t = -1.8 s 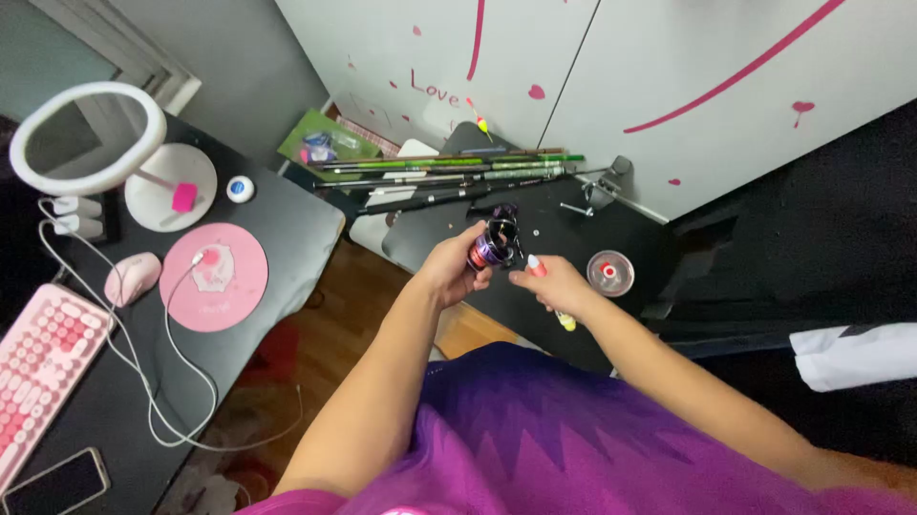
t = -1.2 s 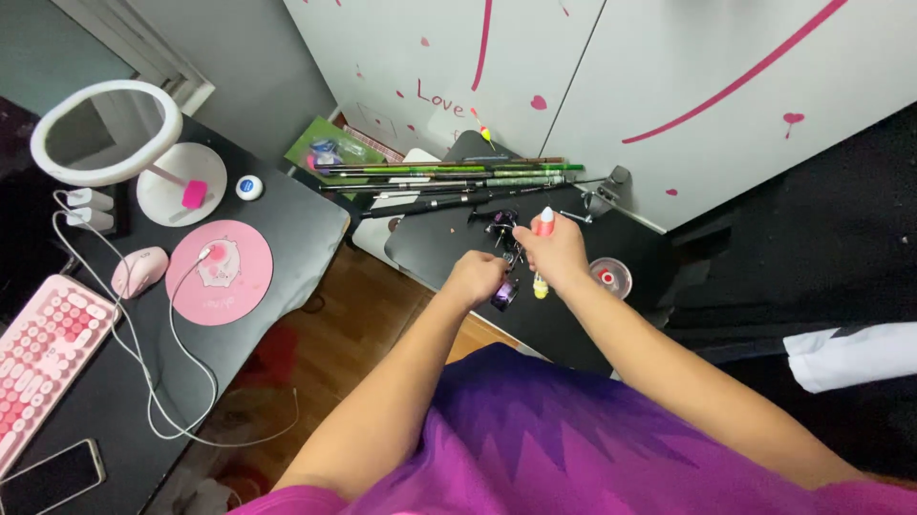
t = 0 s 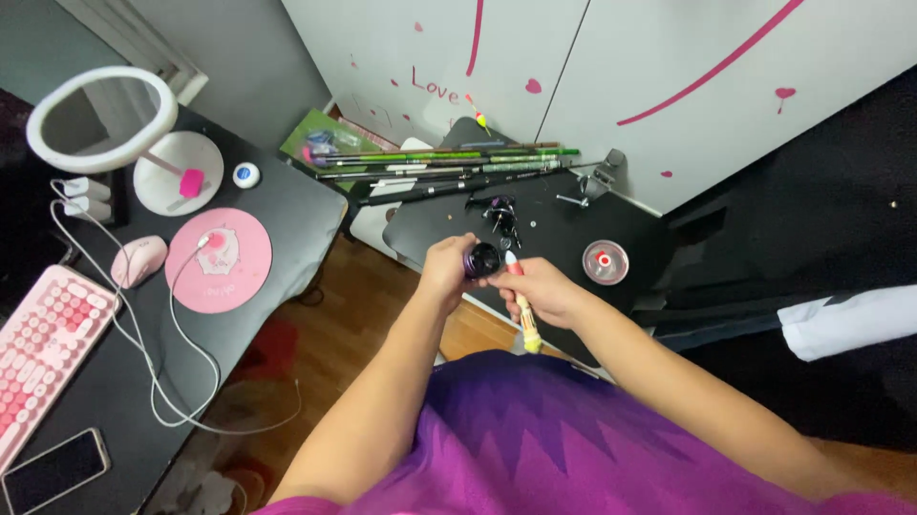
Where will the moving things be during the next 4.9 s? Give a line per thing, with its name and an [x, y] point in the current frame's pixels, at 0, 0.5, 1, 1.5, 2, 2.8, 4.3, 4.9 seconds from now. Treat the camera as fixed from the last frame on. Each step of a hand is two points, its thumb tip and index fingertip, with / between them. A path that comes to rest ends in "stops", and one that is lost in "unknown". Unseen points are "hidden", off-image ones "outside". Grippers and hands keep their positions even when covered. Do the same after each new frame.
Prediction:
purple fishing reel spool with red line: [481, 260] [499, 261] [486, 235] [473, 209] [484, 205] [487, 203] [478, 208] [473, 207]
pink and yellow chunky pen: [521, 302] [532, 275] [503, 243] [497, 232] [511, 229] [513, 231] [516, 224] [524, 226]
left hand: [471, 234]/[478, 244] [494, 224]/[493, 235] [483, 214]/[472, 226] [469, 185]/[471, 202] [473, 185]/[480, 214] [479, 190]/[476, 197] [485, 181]/[485, 199] [488, 196]/[480, 192]
right hand: [494, 278]/[492, 287] [508, 237]/[519, 255] [478, 216]/[485, 232] [481, 210]/[492, 205] [478, 218]/[493, 216] [487, 219]/[490, 222] [484, 209]/[502, 209] [494, 211]/[510, 214]

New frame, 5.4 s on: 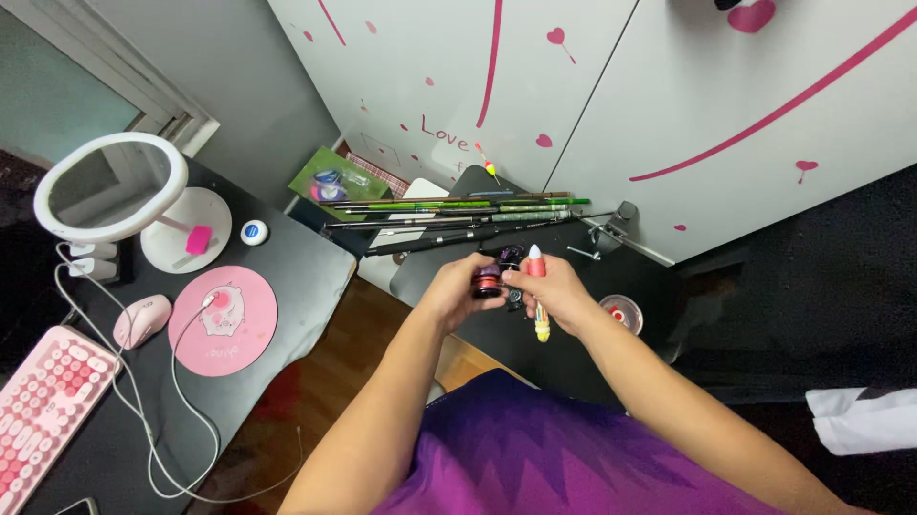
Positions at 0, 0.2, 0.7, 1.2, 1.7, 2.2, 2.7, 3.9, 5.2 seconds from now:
purple fishing reel spool with red line: [487, 282] [488, 278] [488, 277] [489, 276] [492, 272] [490, 272] [482, 276] [487, 260] [493, 259]
pink and yellow chunky pen: [539, 293] [538, 291] [536, 293] [535, 291] [538, 289] [527, 297] [526, 300] [526, 279] [538, 288]
left hand: [487, 256]/[498, 266] [485, 259]/[492, 266] [498, 261]/[497, 265] [494, 254]/[498, 268] [497, 252]/[495, 267] [490, 243]/[497, 260] [481, 250]/[494, 271] [498, 238]/[504, 258] [508, 241]/[509, 257]
right hand: [506, 274]/[522, 277] [506, 272]/[523, 275] [503, 277]/[519, 279] [503, 272]/[520, 278] [505, 269]/[522, 275] [493, 278]/[502, 284] [494, 281]/[509, 278] [495, 268]/[497, 262] [503, 263]/[509, 271]

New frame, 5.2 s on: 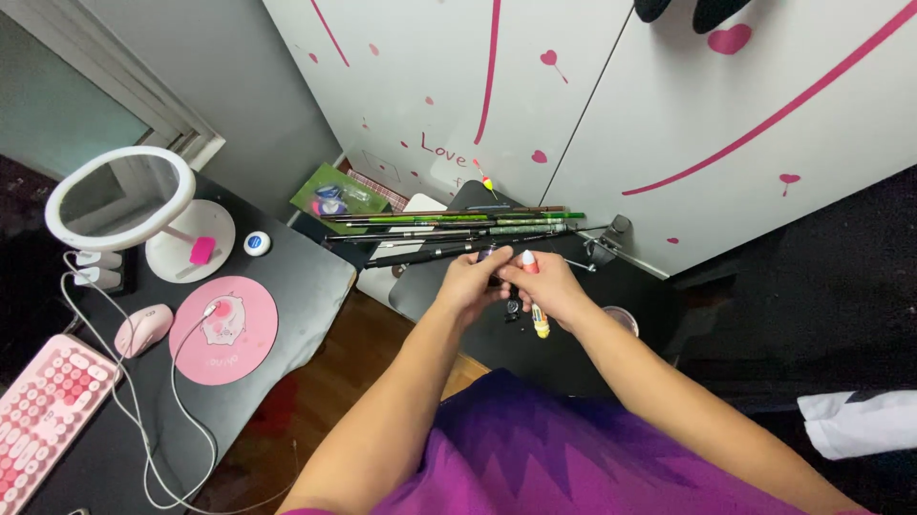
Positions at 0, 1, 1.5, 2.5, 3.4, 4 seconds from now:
purple fishing reel spool with red line: [491, 266] [492, 268] [491, 270] [493, 275] [489, 278] [479, 287]
left hand: [507, 249]/[507, 264] [492, 242]/[502, 259] [490, 243]/[493, 254] [505, 260]/[503, 273] [485, 251]/[499, 270] [471, 265]/[494, 279]
right hand: [502, 270]/[507, 278] [500, 267]/[511, 275] [513, 266]/[525, 270] [505, 278]/[504, 286] [503, 277]/[512, 285] [499, 288]/[495, 277]

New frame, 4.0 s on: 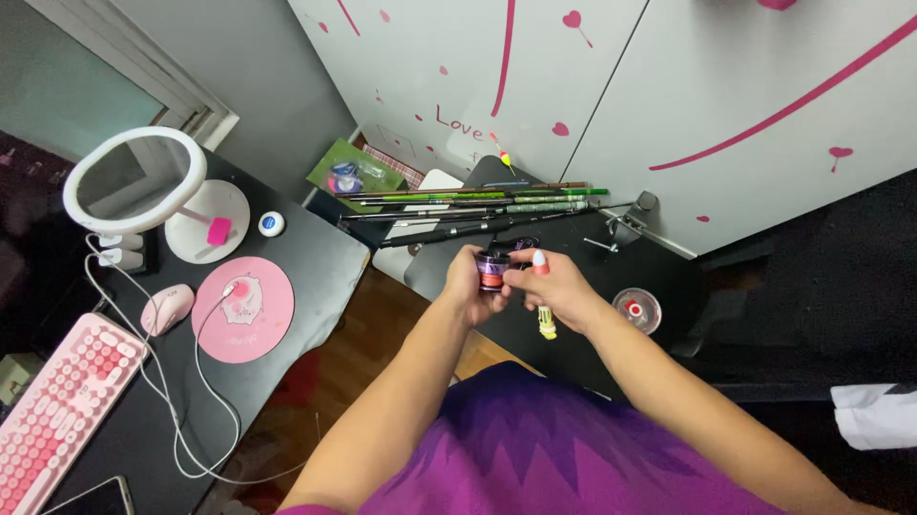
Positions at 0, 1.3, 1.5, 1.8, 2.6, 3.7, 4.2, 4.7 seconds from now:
purple fishing reel spool with red line: [490, 272] [501, 257] [505, 259] [502, 266] [505, 273] [503, 275] [501, 274] [493, 273]
pink and yellow chunky pen: [543, 295] [551, 286] [548, 287] [553, 289] [558, 294] [575, 299] stops
left hand: [482, 250]/[506, 263] [490, 228]/[510, 251] [500, 228]/[514, 255] [506, 235]/[518, 257] [515, 250]/[512, 246] [501, 250]/[514, 260] [510, 261]/[510, 265] [492, 247]/[497, 252]
right hand: [511, 273]/[507, 262] [521, 261]/[520, 246] [515, 265]/[526, 271] [514, 270]/[518, 276] [520, 273]/[531, 282] [536, 283]/[552, 287] [532, 282]/[549, 286] [543, 272]/[558, 275]

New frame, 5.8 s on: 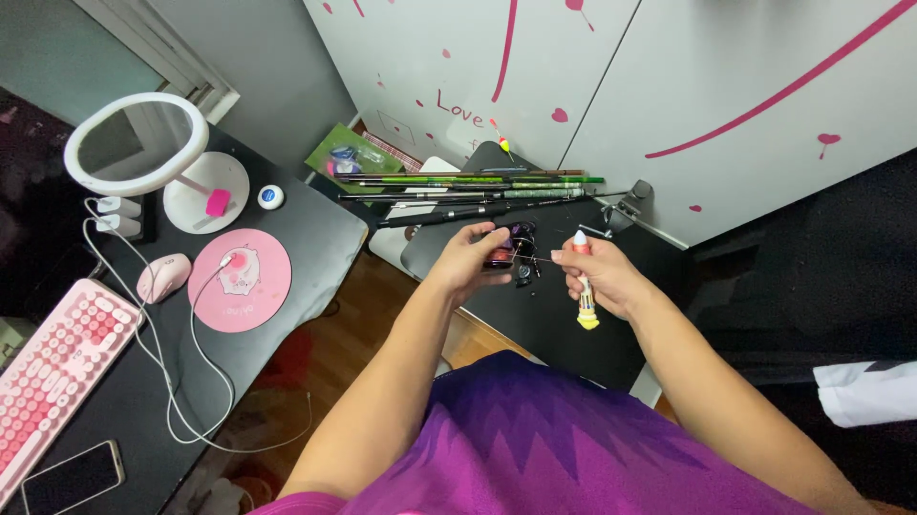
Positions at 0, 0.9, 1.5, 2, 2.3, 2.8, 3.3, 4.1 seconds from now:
purple fishing reel spool with red line: [499, 253] [466, 237] [428, 233] [403, 224] [415, 230] [434, 237] [452, 244] [460, 247]
pink and yellow chunky pen: [585, 280] [597, 282] [607, 279] [624, 287] [636, 293] [636, 290] [633, 292] [627, 293]
left hand: [503, 232]/[495, 226] [459, 207]/[469, 217] [448, 218]/[436, 224] [418, 210]/[412, 219] [426, 213]/[427, 223] [450, 226]/[445, 240] [443, 223]/[461, 241] [451, 222]/[465, 241]
right hand: [554, 254]/[574, 261] [566, 252]/[583, 258] [578, 249]/[593, 253] [592, 253]/[606, 260] [605, 257]/[612, 271] [608, 252]/[615, 266] [605, 255]/[612, 268] [602, 255]/[609, 269]

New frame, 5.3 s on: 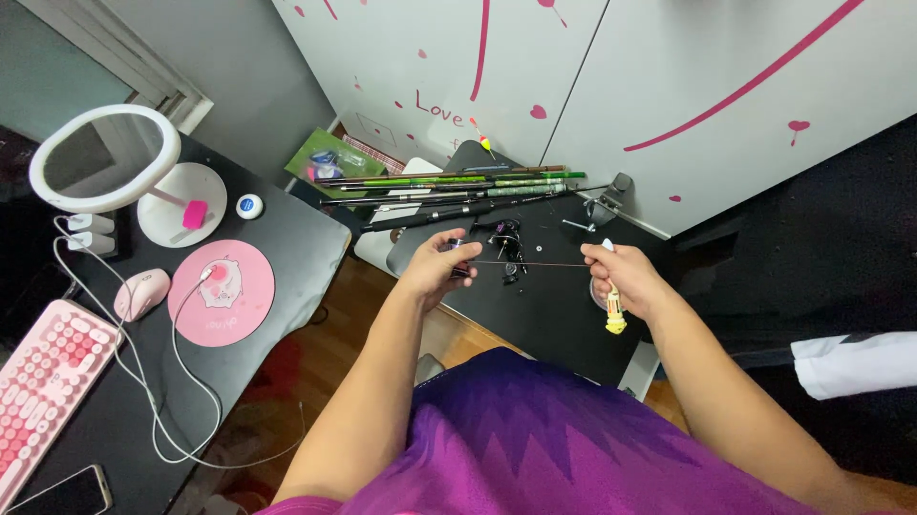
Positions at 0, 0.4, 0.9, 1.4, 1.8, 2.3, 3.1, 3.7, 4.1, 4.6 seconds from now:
purple fishing reel spool with red line: [458, 259] [464, 258] [461, 255] [451, 251] [460, 255] [472, 245] [481, 250] [489, 249] [488, 254] [495, 255]
pink and yellow chunky pen: [612, 286] [608, 287] [600, 284] [587, 282] [585, 284] [580, 278] [576, 283] [568, 286] [560, 291] [545, 292]
left hand: [477, 247]/[465, 234] [473, 240]/[467, 235] [467, 234]/[468, 245] [473, 244]/[448, 233] [466, 233]/[457, 232] [472, 222]/[452, 210] [483, 231]/[463, 217] [498, 238]/[473, 215] [507, 246]/[484, 225] [516, 249]/[496, 233]
right hand: [586, 247]/[592, 261] [580, 248]/[587, 262] [569, 249]/[583, 258] [556, 259]/[571, 262] [553, 260]/[569, 262] [549, 253]/[565, 255] [542, 255]/[558, 261] [535, 259]/[546, 265] [525, 265]/[535, 271] [511, 263]/[515, 274]

